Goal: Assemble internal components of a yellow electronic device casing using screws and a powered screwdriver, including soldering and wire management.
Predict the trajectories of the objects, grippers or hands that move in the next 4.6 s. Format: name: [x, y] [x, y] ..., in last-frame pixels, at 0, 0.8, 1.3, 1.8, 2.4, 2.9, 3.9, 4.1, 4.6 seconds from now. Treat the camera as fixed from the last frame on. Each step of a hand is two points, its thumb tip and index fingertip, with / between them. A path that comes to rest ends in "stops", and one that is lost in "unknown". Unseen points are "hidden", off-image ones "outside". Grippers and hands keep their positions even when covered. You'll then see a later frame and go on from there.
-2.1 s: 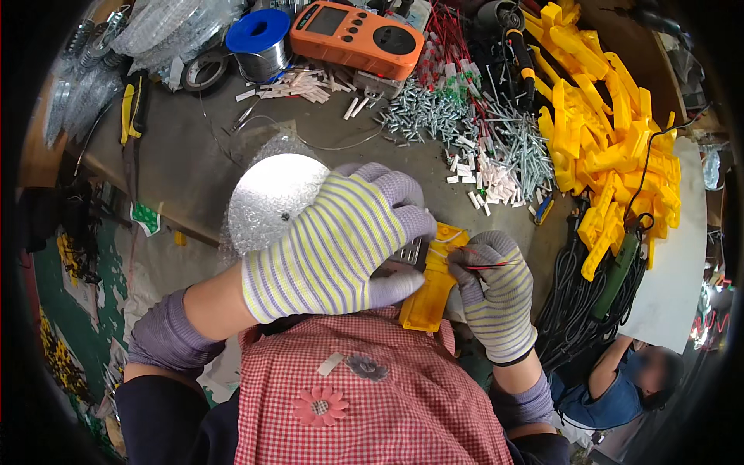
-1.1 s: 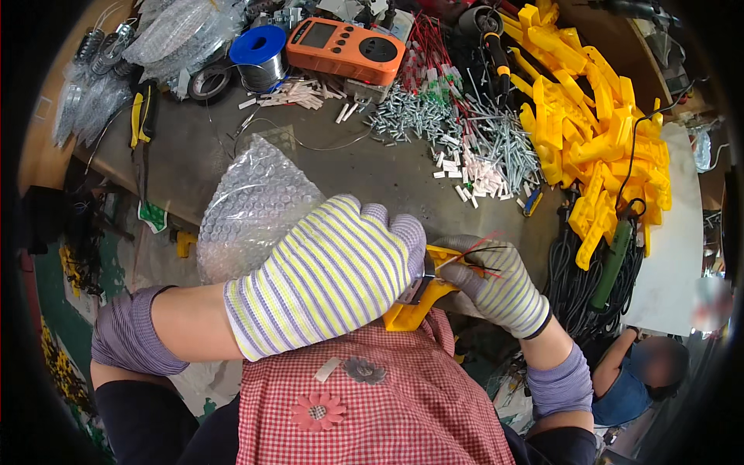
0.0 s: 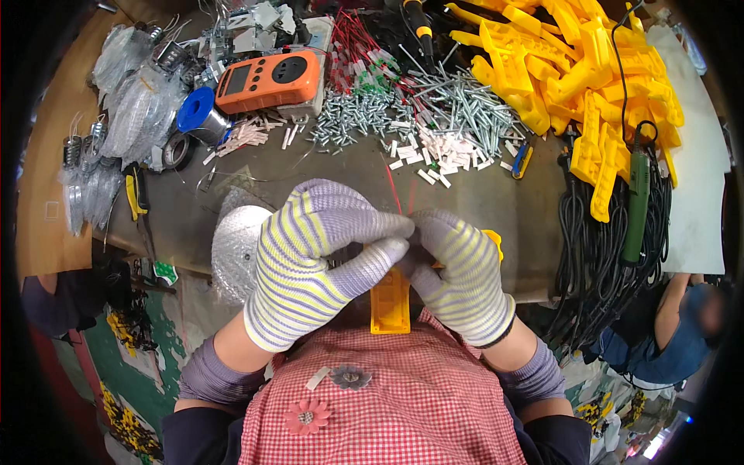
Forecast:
yellow casing with bubble-wrapped metal head: [389, 285] [386, 265] [399, 276] [379, 283] [379, 287] [390, 281] [393, 288] [392, 291] [393, 278]
left hand: [384, 241]/[387, 225] [360, 240]/[361, 226] [379, 255]/[375, 229] [361, 236]/[371, 221] [363, 235]/[376, 223] [378, 253]/[374, 234] [379, 263]/[373, 248] [379, 264]/[373, 249] [380, 270]/[372, 253]
right hand: [401, 259]/[405, 230] [413, 245]/[419, 231] [440, 249]/[441, 240] [383, 250]/[392, 238] [383, 262]/[388, 244] [422, 261]/[412, 239] [422, 251]/[415, 247] [405, 249]/[409, 254] [410, 261]/[411, 263]

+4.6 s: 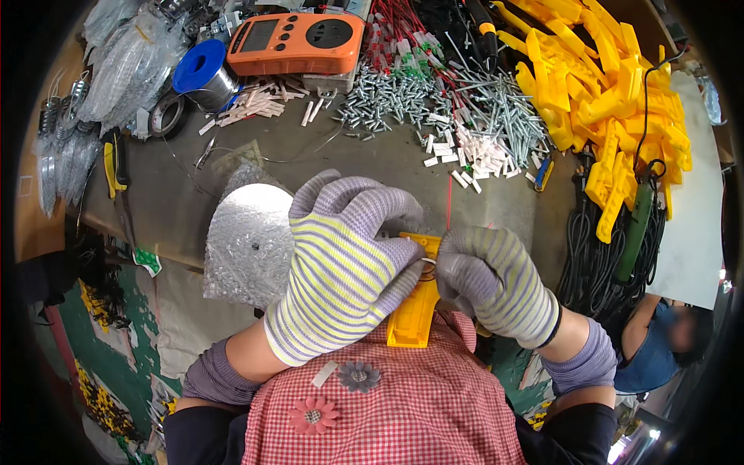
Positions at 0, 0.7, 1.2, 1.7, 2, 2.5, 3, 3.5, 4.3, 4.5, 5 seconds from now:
yellow casing with bubble-wrapped metal head: [423, 285] [427, 279] [426, 276] [426, 276] [426, 282] [429, 276] [419, 264] [407, 259] [397, 265] stops
black power cord with plug: hidden hidden hidden hidden hidden hidden hidden [612, 227] [567, 147] [568, 151] [586, 149]
small white insulating sleeve: hidden hidden hidden [462, 240] [438, 248] [435, 251] [406, 242] [410, 249] stops
thin pinkish-white insulating sleeve: hidden hidden hidden hidden hidden hidden hidden hidden [307, 122] [324, 134] [385, 179]
left hand: [408, 275]/[401, 257] [401, 280]/[406, 264] [408, 265]/[408, 243] [407, 263]/[406, 243] [410, 265]/[407, 247] [404, 267]/[404, 246] [394, 263]/[396, 233] [357, 297]/[368, 203] [295, 126]/[294, 112] [300, 124]/[304, 111] [304, 114]/[304, 104]
right hand: [445, 270]/[441, 270] [458, 253]/[458, 255] [473, 178]/[477, 169] [471, 247]/[470, 227] [454, 252]/[450, 241] [450, 253]/[452, 225] [528, 256]/[549, 223] [632, 265]/[650, 227] [492, 327]/[490, 319] [494, 331]/[487, 320] [471, 248]/[470, 233]

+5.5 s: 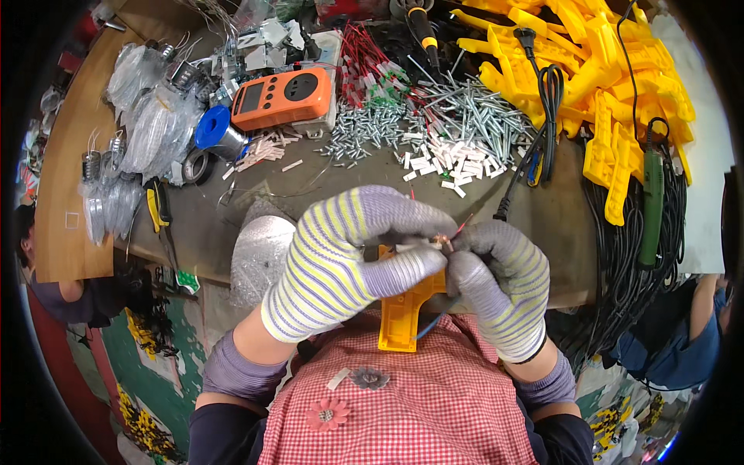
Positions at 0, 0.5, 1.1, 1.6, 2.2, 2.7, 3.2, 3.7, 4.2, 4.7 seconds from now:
thin pinkish-white insulating sleeve: [432, 244] [427, 251] [421, 260] hidden hidden hidden hidden [448, 277] hidden hidden
left hand: [426, 254]/[431, 229] [414, 260]/[419, 241] [406, 270]/[412, 250] [402, 271]/[408, 259] [414, 283]/[411, 268] [409, 280]/[413, 265] [426, 295]/[428, 275] [416, 282]/[429, 262] [411, 275]/[414, 257] [430, 301]/[421, 284]
right hand: [452, 260]/[452, 255] [442, 270]/[452, 261] [443, 277]/[456, 260] [434, 282]/[446, 266] [443, 292]/[452, 276] [439, 287]/[449, 275] [470, 284]/[467, 248] [476, 283]/[478, 240] [460, 293]/[453, 258] [466, 291]/[457, 270]

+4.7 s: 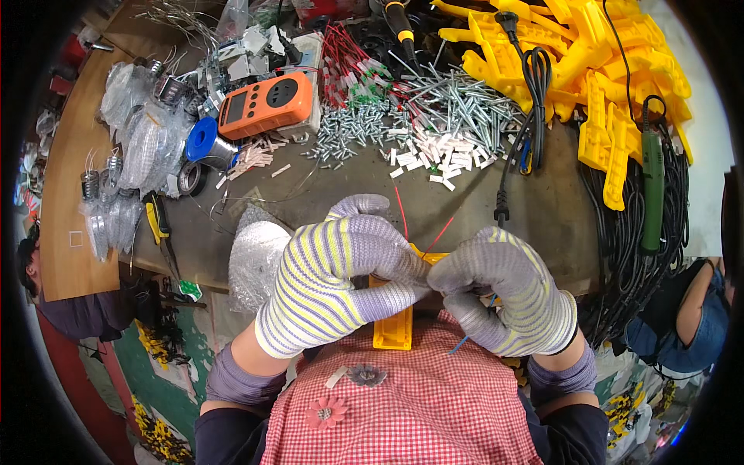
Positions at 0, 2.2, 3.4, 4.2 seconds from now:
yellow casing with bubble-wrapped metal head: [393, 316] hidden hidden [387, 263]
left hand: [419, 299]/[408, 283] [351, 126]/[345, 113] [405, 216]/[415, 179] [369, 280]/[361, 269]
right hand: [454, 288]/[440, 268] [385, 187]/[392, 165] [392, 202]/[397, 182] [455, 263]/[455, 241]

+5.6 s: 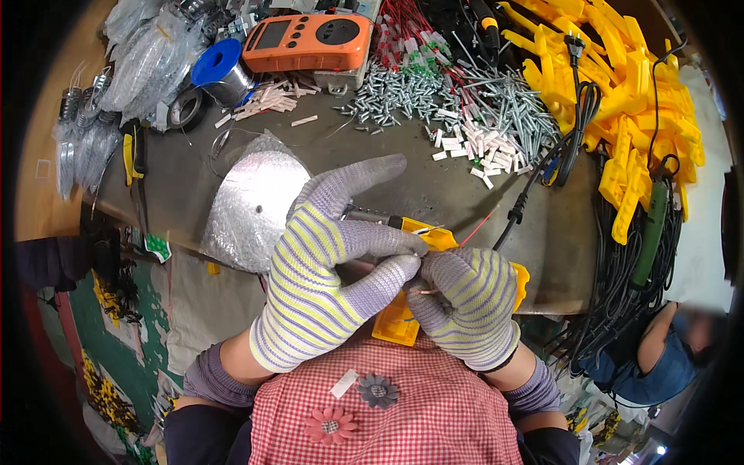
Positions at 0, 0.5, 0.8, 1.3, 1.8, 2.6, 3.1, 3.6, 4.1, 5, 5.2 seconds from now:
yellow casing with bubble-wrapped metal head: [407, 296] [415, 296] [418, 295] [437, 260] [431, 252] [427, 241] [425, 270] stops
left hand: [387, 264]/[402, 243] [397, 271]/[406, 256] [400, 278]/[408, 259] [406, 272]/[411, 254] [412, 277]/[416, 254] [415, 277]/[420, 263] [413, 290]/[421, 256] [410, 283]/[412, 267] [410, 300]/[419, 286] [457, 237]/[477, 167] [469, 239]/[482, 167]
right hand: [404, 293]/[419, 270] [444, 276]/[439, 256] [438, 285]/[440, 259] [459, 299]/[481, 259] [447, 283]/[457, 266] [457, 274]/[469, 262] [451, 282]/[460, 269] [448, 287]/[458, 266] [465, 313]/[472, 292] [475, 277]/[491, 273] [471, 279]/[486, 273]

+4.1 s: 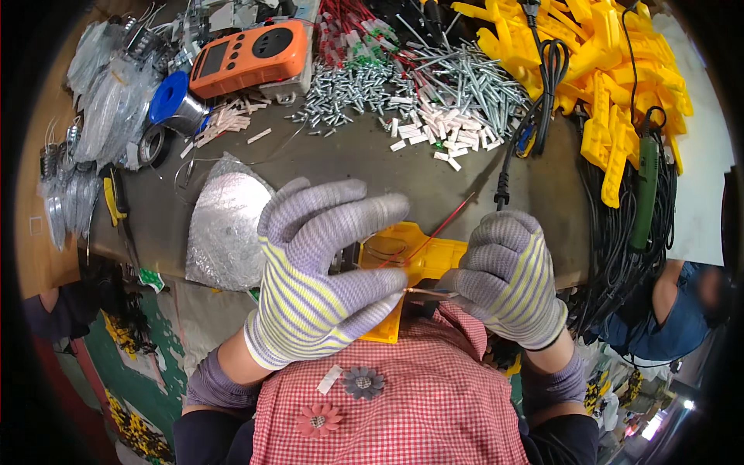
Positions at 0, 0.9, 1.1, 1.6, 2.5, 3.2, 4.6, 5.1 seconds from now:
black power cord with plug: [546, 102] [557, 108] [556, 107] [557, 104] [563, 99] [561, 97] [539, 106] [539, 106]
black and orange soldering iron: outside outside outside outside outside outside [579, 11] [602, 208]
left hand: [386, 298]/[391, 285] [425, 229]/[439, 152] [437, 230]/[443, 151] [444, 248]/[456, 163] [458, 266]/[519, 191] [460, 269]/[510, 177] [292, 146]/[272, 124] [367, 255]/[399, 246]
right hand: [449, 304]/[452, 282] [452, 266]/[468, 261] [449, 270]/[463, 262] [445, 281]/[467, 256] [489, 269]/[477, 270] [486, 261]/[500, 238] [539, 9]/outside [652, 170]/[622, 161]

